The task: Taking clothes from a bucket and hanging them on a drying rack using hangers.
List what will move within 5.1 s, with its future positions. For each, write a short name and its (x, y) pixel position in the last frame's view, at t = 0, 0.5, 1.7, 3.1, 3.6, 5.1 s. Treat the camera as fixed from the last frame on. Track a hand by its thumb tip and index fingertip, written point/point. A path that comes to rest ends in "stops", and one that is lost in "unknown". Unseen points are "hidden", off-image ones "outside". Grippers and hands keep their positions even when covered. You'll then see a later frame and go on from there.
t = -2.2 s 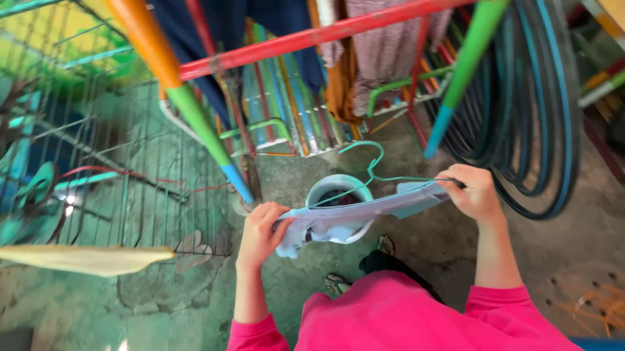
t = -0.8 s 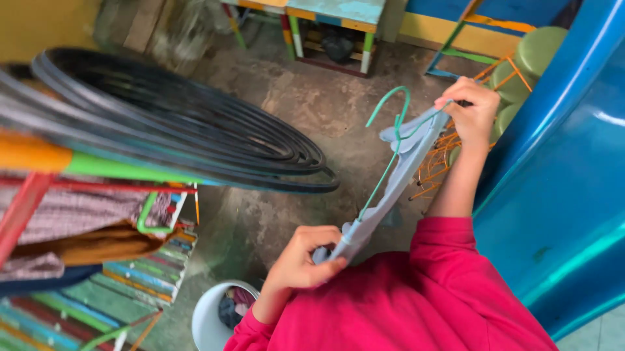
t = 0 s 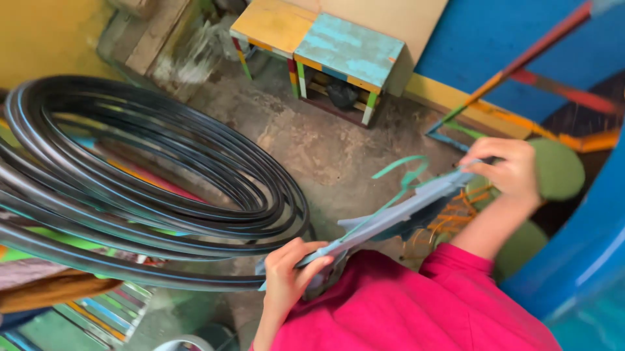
green wire hanger: (404, 190) (393, 161) (370, 97) (64, 70) outside outside
gray-blue underwear: (391, 219) (397, 208) (375, 147) (142, 100) (53, 150) outside
left hand: (329, 259)/(320, 244) (314, 216)/(309, 216) (316, 176)/(306, 183) (105, 158)/(111, 167) (47, 260)/(46, 284) (22, 221)/outside
right hand: (463, 167)/(468, 159) (474, 163)/(475, 154) (445, 92)/(437, 90) (124, 14)/(119, 25) outside outside

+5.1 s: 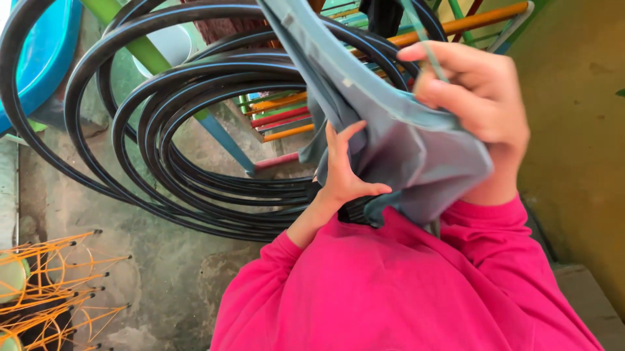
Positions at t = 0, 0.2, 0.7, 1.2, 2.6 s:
green wire hanger: (415, 24) (373, 37) (335, 21) (339, 25) (320, 71)
gray-blue underwear: (391, 132) (366, 129) (351, 128) (352, 125) (335, 134)
left hand: (391, 189)/(358, 122) (387, 181)/(347, 118) (380, 178)/(343, 127) (374, 170)/(344, 146) (372, 180)/(360, 149)
right hand: (429, 85)/(411, 58) (388, 86)/(372, 61) (381, 96)/(369, 77) (388, 91)/(377, 74) (381, 116)/(367, 100)

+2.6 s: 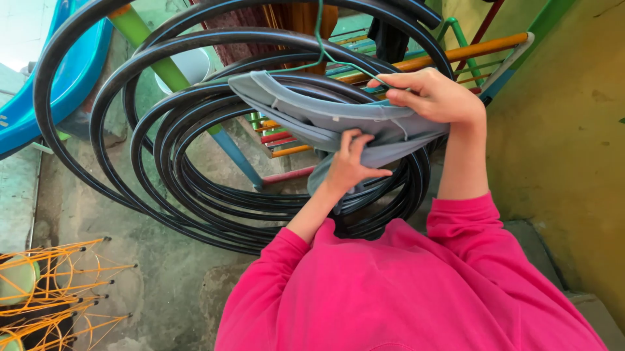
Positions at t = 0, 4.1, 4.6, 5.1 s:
green wire hanger: (323, 59) outside outside outside
gray-blue underwear: (342, 122) (501, 102) (451, 66) (418, 79)
left hand: (382, 164)/(367, 134) outside unknown
right hand: (389, 96)/(373, 82) (538, 126)/(546, 113) (564, 58)/(531, 49) (537, 47)/(542, 30)

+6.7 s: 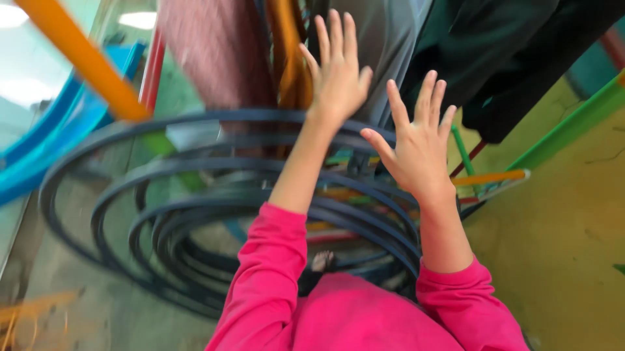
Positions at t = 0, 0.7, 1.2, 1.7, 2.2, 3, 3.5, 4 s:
left hand: (370, 71)/(343, 15) (280, 312)/(229, 282) outside outside (105, 290)/(46, 268) (171, 180)/(170, 137) (189, 195)/(211, 160) (214, 174)/(229, 144)
right hand: (364, 133)/(393, 84) (271, 300)/(259, 247) outside/(180, 339) (146, 333)/(131, 292) (96, 260)/(83, 227) (116, 181)/(134, 157) (157, 176)/(173, 156) (197, 159)/(216, 149)

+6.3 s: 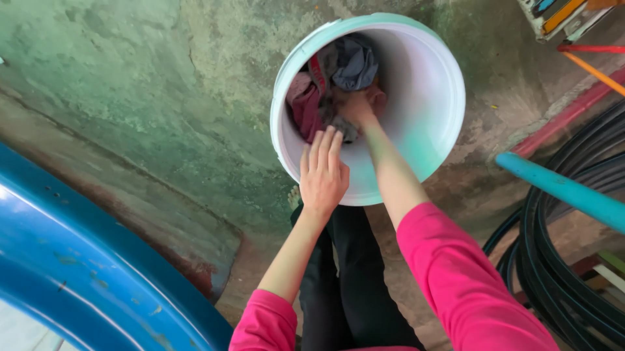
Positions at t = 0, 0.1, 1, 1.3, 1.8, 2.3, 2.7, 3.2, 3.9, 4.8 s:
pile of mixed laundry: (332, 88) (334, 83) (348, 80) (352, 96) (342, 110) (348, 100) (344, 75) (341, 79) (340, 61) (320, 95)
left hand: (337, 158)/(335, 129) (335, 157)/(338, 131) (344, 140)/(340, 106) (348, 116)/(343, 74) (389, 160)/(381, 142) (393, 168)/(390, 144) (397, 159)/(391, 140) (320, 102)/(319, 81) (332, 96)/(328, 71) (344, 160)/(348, 153)
right hand: (336, 98)/(338, 82) (326, 115)/(326, 106) (342, 84)/(341, 78) (352, 101)/(350, 97) (344, 132)/(365, 90) (374, 93)/(379, 70) (380, 61)/(402, 32) (344, 132)/(339, 127) (341, 104)/(338, 97) (380, 151)/(399, 104)

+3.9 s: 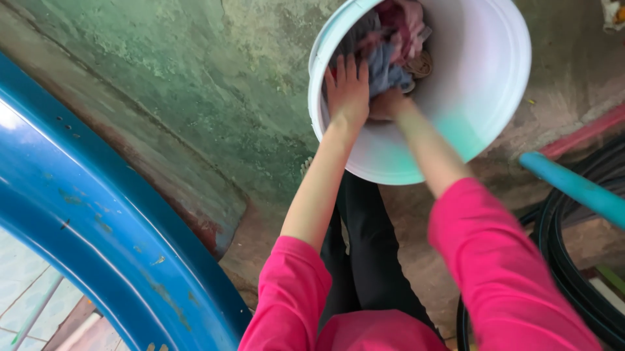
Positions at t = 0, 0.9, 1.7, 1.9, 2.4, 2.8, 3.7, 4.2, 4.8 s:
yellow garment: hidden (358, 142) (480, 185) (514, 232) (525, 323) outside hidden outside outside
pile of mixed laundry: (383, 54) (377, 102) stops
left hand: (360, 89)/(360, 61) (377, 171)/(381, 163) (429, 228)/(412, 202) (496, 303)/(466, 282) outside (328, 247)/(341, 237) outside outside outside/(227, 345)
right hand: (368, 99)/(364, 91) (412, 162)/(440, 112) (549, 210)/(495, 162) (604, 230)/(549, 177) outside/(539, 237) unknown

